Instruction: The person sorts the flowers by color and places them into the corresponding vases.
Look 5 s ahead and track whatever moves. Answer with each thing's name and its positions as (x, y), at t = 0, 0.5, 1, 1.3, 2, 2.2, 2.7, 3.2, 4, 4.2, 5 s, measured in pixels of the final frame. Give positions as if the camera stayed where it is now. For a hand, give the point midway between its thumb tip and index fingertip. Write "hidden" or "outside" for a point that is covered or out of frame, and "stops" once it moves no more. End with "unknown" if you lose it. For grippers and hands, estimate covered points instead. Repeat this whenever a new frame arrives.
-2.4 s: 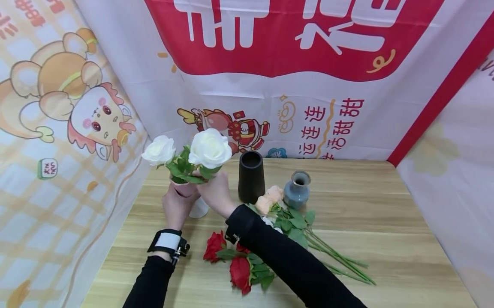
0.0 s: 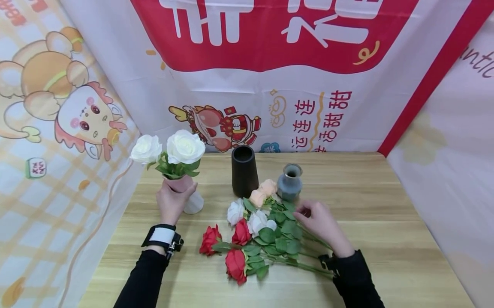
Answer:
white rose: (260, 223) (260, 223) (260, 223) (260, 223) (260, 223) (262, 224) (263, 222) (261, 220) (265, 203) (267, 198) (276, 178)
left hand: (184, 181) (183, 181) (184, 181) (183, 182) (184, 179) (183, 175) (186, 171) (184, 172) stops
right hand: (290, 215) (294, 225) (285, 232) (285, 234) (283, 235) (282, 233) (283, 234) (283, 233) (285, 218) (286, 213) (294, 199)

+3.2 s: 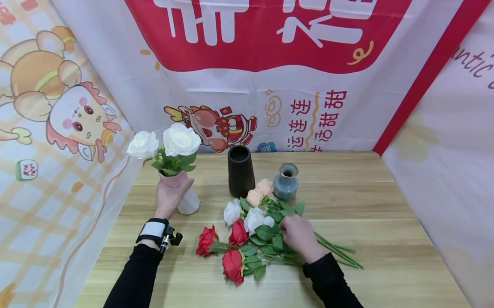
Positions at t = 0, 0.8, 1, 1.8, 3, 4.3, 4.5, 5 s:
white rose: (257, 220) (261, 202) (263, 198) (272, 180) hidden (321, 137) (299, 139) (267, 140)
right hand: (280, 232) (281, 218) (283, 212) (290, 198) unknown

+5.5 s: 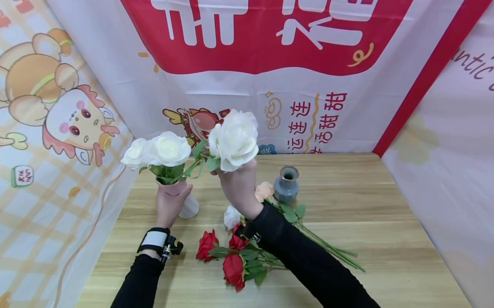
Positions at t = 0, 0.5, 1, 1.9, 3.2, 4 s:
white rose: (250, 140) (231, 138) (200, 157) (180, 153) (173, 153) (173, 153)

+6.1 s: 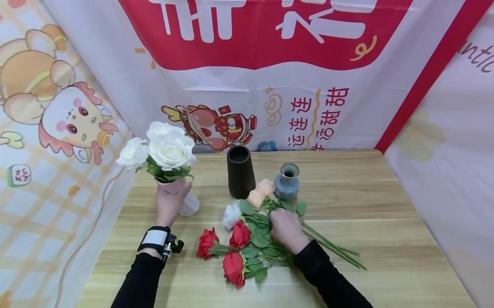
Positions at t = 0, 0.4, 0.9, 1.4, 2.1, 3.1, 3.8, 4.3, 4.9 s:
white rose: hidden (231, 211) (231, 203) (242, 179) (282, 147) (395, 121) (376, 132) (346, 126) (324, 132)

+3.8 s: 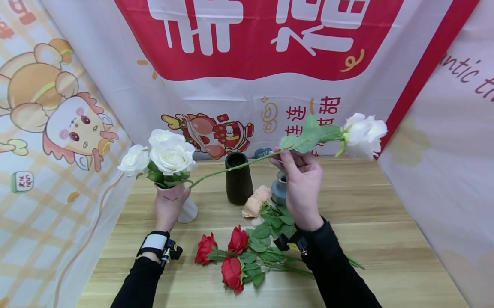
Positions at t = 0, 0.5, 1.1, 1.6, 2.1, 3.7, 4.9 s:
white rose: (363, 136) (337, 131) (317, 137) (304, 144) hidden (179, 175) (137, 169)
left hand: (177, 182) (177, 182) (176, 183) (176, 183) (175, 183) (175, 192) (175, 189)
right hand: (281, 149) (261, 146) (243, 150) (230, 155) unknown

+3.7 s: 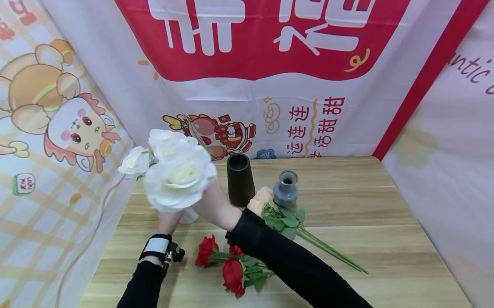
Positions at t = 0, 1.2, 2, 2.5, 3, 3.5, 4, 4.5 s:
white rose: (180, 178) (137, 171) stops
left hand: (177, 193) (177, 190) (176, 185) (176, 185) (178, 187) (190, 208) (223, 188) (231, 171)
right hand: (181, 182) (171, 195) (224, 206) (276, 211) (281, 232) (276, 238) (270, 249) (270, 253)

